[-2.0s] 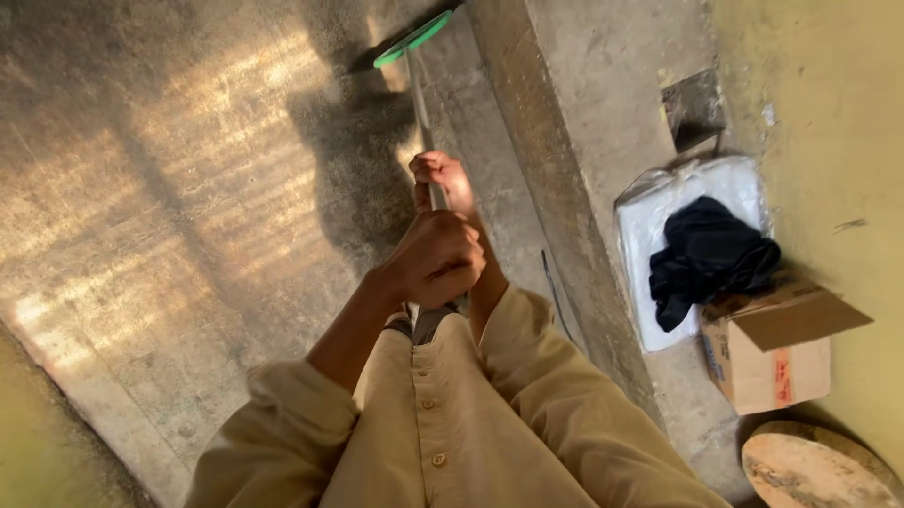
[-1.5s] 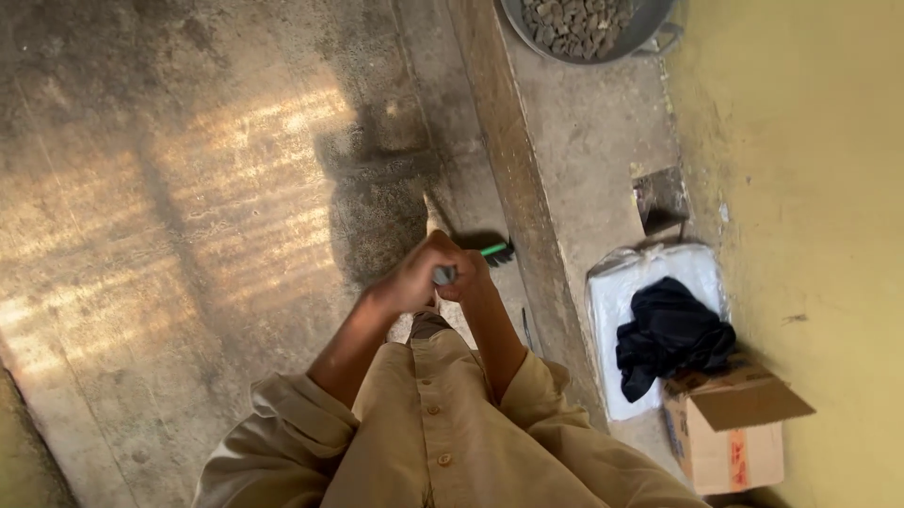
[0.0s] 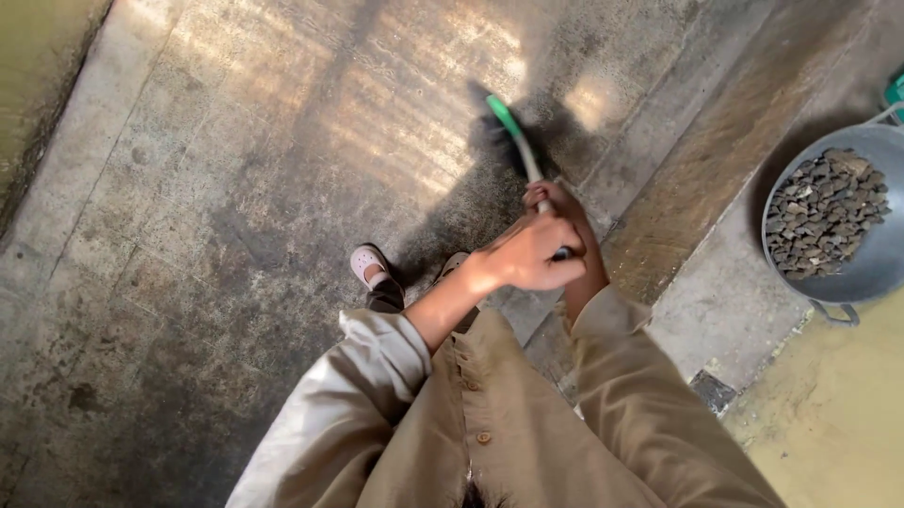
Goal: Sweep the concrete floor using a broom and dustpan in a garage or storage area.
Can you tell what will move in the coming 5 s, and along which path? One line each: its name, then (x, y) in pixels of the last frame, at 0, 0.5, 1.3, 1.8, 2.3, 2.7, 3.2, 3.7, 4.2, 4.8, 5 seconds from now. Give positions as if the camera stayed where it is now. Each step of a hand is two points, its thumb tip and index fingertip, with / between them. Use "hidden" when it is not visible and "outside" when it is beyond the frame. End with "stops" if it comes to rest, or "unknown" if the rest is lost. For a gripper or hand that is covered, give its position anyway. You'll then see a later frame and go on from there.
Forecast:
green broom with grey handle: (531, 167) (375, 163) (391, 51) (281, 16) outside outside outside outside outside outside outside
left hand: (576, 264)/(563, 258) (465, 282)/(423, 281) (403, 118)/(405, 109) (383, 47)/(356, 70) (411, 14)/(395, 33) outside outside outside outside outside outside
right hand: (529, 183)/(534, 188) (419, 183)/(429, 191) (426, 96)/(436, 99) (338, 71)/(333, 72) (417, 53)/(425, 54) (349, 24)/(350, 27) outside outside outside outside outside

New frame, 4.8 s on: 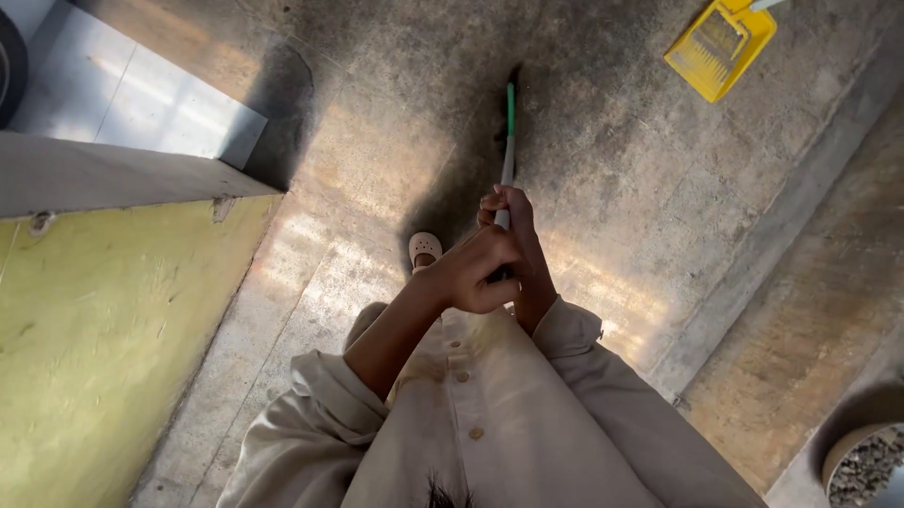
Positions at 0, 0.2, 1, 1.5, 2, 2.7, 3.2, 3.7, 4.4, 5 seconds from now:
green broom with grey handle: (508, 167) (468, 148) (512, 78) (610, 216) (577, 408) (758, 271) (757, 372) (843, 241) (797, 422) outside
left hand: (512, 293)/(516, 294) (535, 306)/(520, 305) (512, 169)/(502, 172) (578, 304)/(560, 294) (609, 362)/(593, 358) (773, 428)/(758, 406) (809, 377)/(791, 365) outside/(895, 330) (881, 435)/(869, 437) outside
right hand: (491, 184)/(501, 198) (468, 168)/(475, 180) (516, 122)/(510, 119) (581, 247)/(573, 262) (548, 360)/(547, 360) (676, 266)/(678, 286) (693, 344)/(686, 341) (747, 246)/(747, 244) (716, 379)/(713, 377) (849, 386)/(854, 390)

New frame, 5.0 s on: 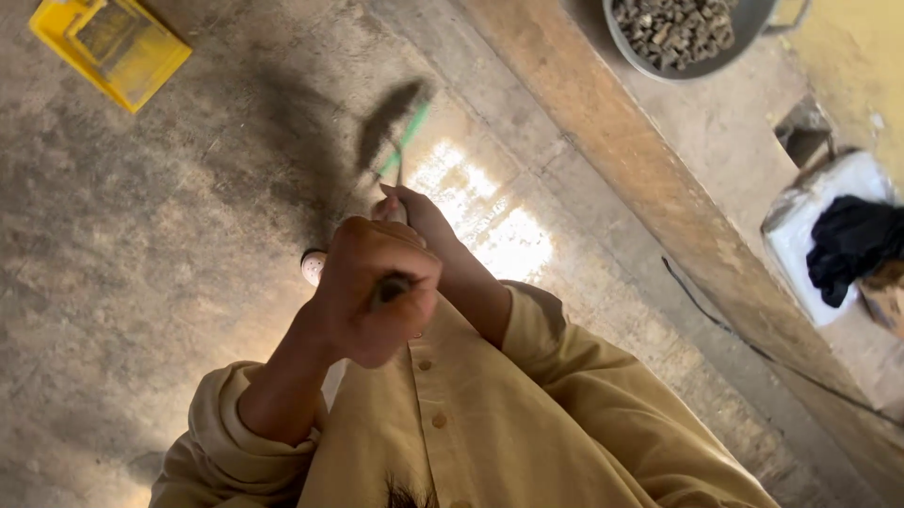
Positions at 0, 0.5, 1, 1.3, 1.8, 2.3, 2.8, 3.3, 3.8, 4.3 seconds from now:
green broom with grey handle: (397, 175) (553, 228) (418, 115) (447, 185) (334, 125) (203, 79) (177, 38) outside outside outside
left hand: (425, 292)/(393, 300) (528, 241)/(514, 255) (477, 203)/(470, 209) (407, 268)/(397, 284) (320, 205)/(318, 216) (95, 157)/(109, 167) (145, 69)/(144, 85) outside outside outside
right hand: (397, 194)/(394, 202) (522, 213)/(517, 218) (410, 167)/(400, 152) (428, 194)/(428, 202) (340, 149)/(344, 152) (259, 118)/(260, 129) (243, 77)/(244, 85) outside outside outside

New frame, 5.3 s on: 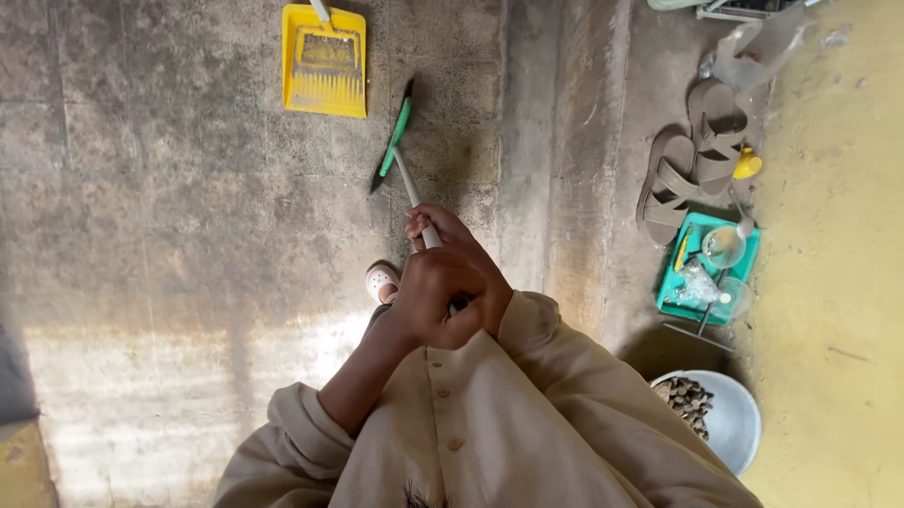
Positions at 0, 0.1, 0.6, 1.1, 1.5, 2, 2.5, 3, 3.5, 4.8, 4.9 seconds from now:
green broom with grey handle: (411, 189) (409, 189) (501, 250) (406, 185) (424, 146) (381, 140) (380, 144) (315, 175) (251, 242) outside outside
left hand: (471, 306)/(466, 305) (460, 316)/(444, 317) (452, 273)/(443, 293) (441, 424)/(418, 400) (141, 298)/(169, 298) (37, 290)/(69, 294) (113, 214)/(141, 220) outside outside (262, 125)/(266, 133) (339, 82)/(340, 98)
right hand: (442, 237)/(427, 235) (445, 256)/(421, 250) (476, 239)/(481, 246) (423, 183)/(415, 185) (399, 110)/(397, 115) (346, 130)/(342, 145) (406, 106)/(399, 118) (402, 121)/(383, 123) (357, 163)/(342, 171) outside outside

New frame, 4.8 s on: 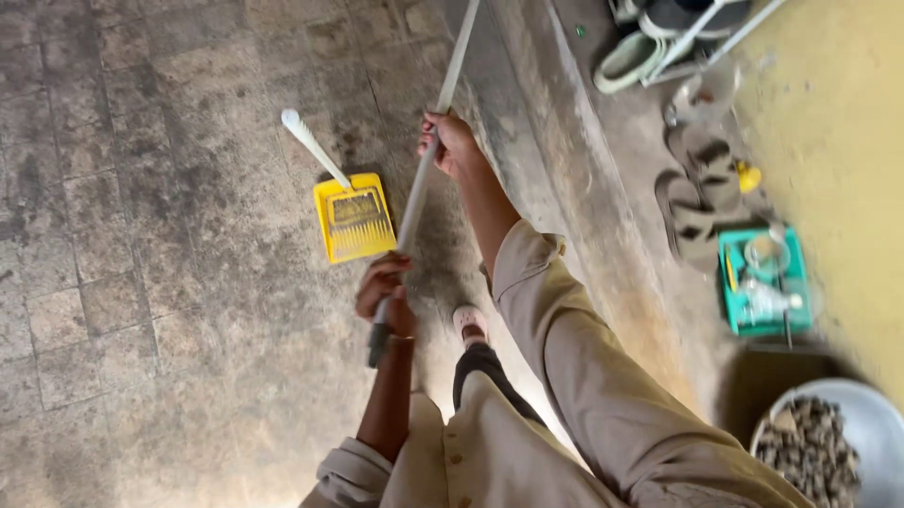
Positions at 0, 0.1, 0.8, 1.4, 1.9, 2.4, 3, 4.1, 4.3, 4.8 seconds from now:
green broom with grey handle: (428, 155) (458, 77) (493, 81) (486, 138) (419, 232) (477, 396) (482, 324) (532, 199) (576, 213) (500, 107)
small green scrap: (581, 30) (581, 30) (581, 30) (534, 103) (494, 168) (333, 119) stops
left hand: (401, 284)/(399, 288) (444, 234)/(443, 245) (497, 143)/(488, 158) (461, 280)/(443, 290) (418, 353)/(395, 356) (442, 414)/(423, 413) (522, 377)/(489, 385) (632, 234)/(612, 256) (646, 215)/(623, 238) (579, 84)/(576, 91)
right hand: (427, 112)/(430, 117) (445, 83)/(444, 87) (499, 58)/(495, 61) (493, 98)/(484, 101) (421, 189)/(417, 191) (500, 372)/(496, 376) (472, 293)/(470, 299) (506, 218)/(509, 223) (550, 206)/(547, 211) (505, 133)/(502, 141)

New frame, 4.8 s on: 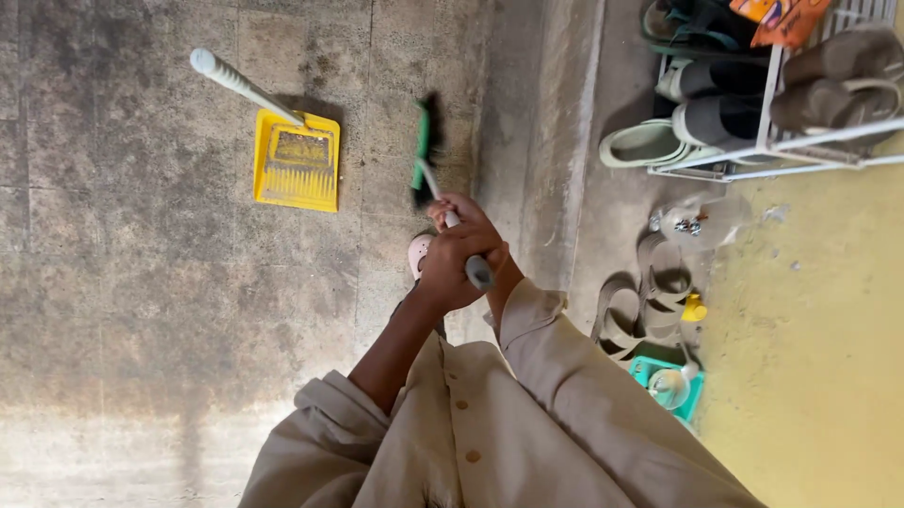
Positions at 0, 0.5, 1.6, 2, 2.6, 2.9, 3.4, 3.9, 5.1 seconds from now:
green broom with grey handle: (436, 190) (524, 131) outside outside outside outside outside outside outside
left hand: (501, 250)/(497, 253) (560, 146)/(535, 155) outside outside outside outside outside outside outside
right hand: (450, 194)/(444, 203) (509, 128)/(518, 138) (513, 11)/(527, 13) outside outside outside outside outside outside

